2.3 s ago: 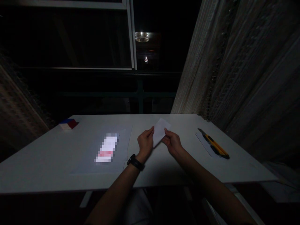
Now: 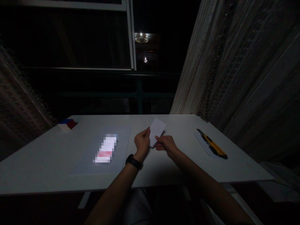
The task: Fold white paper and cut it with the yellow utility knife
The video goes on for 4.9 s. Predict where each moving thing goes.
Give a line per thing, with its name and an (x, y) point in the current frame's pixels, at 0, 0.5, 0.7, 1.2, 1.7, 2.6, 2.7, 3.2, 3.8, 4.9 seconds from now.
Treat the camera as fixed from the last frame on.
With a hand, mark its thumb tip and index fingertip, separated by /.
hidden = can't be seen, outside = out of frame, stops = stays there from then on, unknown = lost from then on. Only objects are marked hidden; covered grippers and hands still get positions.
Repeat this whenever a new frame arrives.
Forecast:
folded white paper: (157, 131) (156, 131) (155, 132) (154, 132) (153, 131) (151, 131) (155, 130) (150, 128) (157, 133) (158, 135)
left hand: (149, 131)/(149, 128) (148, 131)/(148, 128) (148, 131)/(148, 128) (147, 131)/(147, 128) (146, 131)/(145, 128) (145, 130)/(145, 127) (147, 130)/(147, 127) (144, 128)/(144, 125) (151, 131)/(151, 128) (152, 133)/(152, 129)
right hand: (154, 137)/(156, 140) (152, 139)/(155, 143) (152, 139)/(154, 143) (151, 141)/(154, 146) (151, 139)/(153, 147) (151, 137)/(153, 145) (152, 136)/(154, 142) (150, 139)/(152, 147) (160, 132)/(162, 136) (164, 131)/(168, 134)

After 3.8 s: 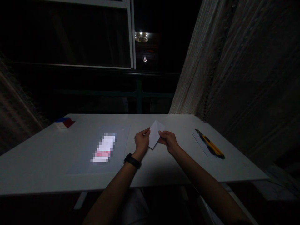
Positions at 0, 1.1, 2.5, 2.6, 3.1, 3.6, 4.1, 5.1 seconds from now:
folded white paper: (156, 133) (157, 135) (155, 131) (156, 131) (153, 138) (157, 141) (157, 151) (159, 149)
left hand: (150, 131)/(150, 128) (150, 132)/(151, 129) (150, 130)/(149, 126) (153, 131)/(150, 126) (155, 133)/(151, 130) (151, 128)/(152, 126) (157, 144)/(157, 144) (158, 144)/(158, 144)
right hand: (159, 132)/(161, 135) (163, 131)/(167, 134) (157, 132)/(159, 137) (160, 130)/(161, 135) (157, 134)/(158, 136) (163, 134)/(161, 137) (160, 142)/(159, 144) (172, 138)/(170, 137)

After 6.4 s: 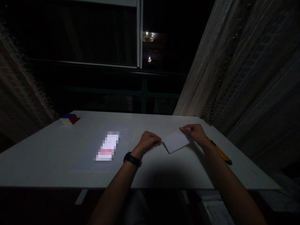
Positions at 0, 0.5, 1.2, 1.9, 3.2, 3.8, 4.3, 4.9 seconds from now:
folded white paper: (176, 141) (164, 147) (161, 137) (160, 135) (163, 136) (164, 138) stops
left hand: (161, 139)/(162, 141) (165, 140)/(162, 143) (160, 133)/(159, 136) (158, 131)/(156, 135) (160, 133)/(160, 130) (161, 136)/(162, 131) (161, 135)/(163, 133) (164, 136)/(161, 132)
right hand: (180, 128)/(181, 130) (168, 129)/(170, 132) (164, 135)/(165, 140) (165, 143)/(162, 136) (165, 135)/(164, 137) (164, 134)/(167, 136) (165, 135)/(166, 129) (167, 134)/(169, 133)

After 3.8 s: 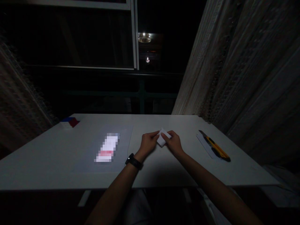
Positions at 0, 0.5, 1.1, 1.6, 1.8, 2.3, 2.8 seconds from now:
folded white paper: (162, 138) (161, 140) (163, 140) (162, 139) (159, 134) (157, 135) (156, 134)
left hand: (159, 135)/(160, 131) (159, 135)/(162, 133) (162, 136)/(160, 132) (158, 134)/(157, 132) (153, 132)/(153, 131) stops
right hand: (162, 134)/(165, 136) (163, 135)/(164, 128) (165, 133)/(167, 133) (166, 133)/(168, 129) (168, 131)/(171, 127) (158, 148)/(152, 145) (158, 143)/(153, 142)

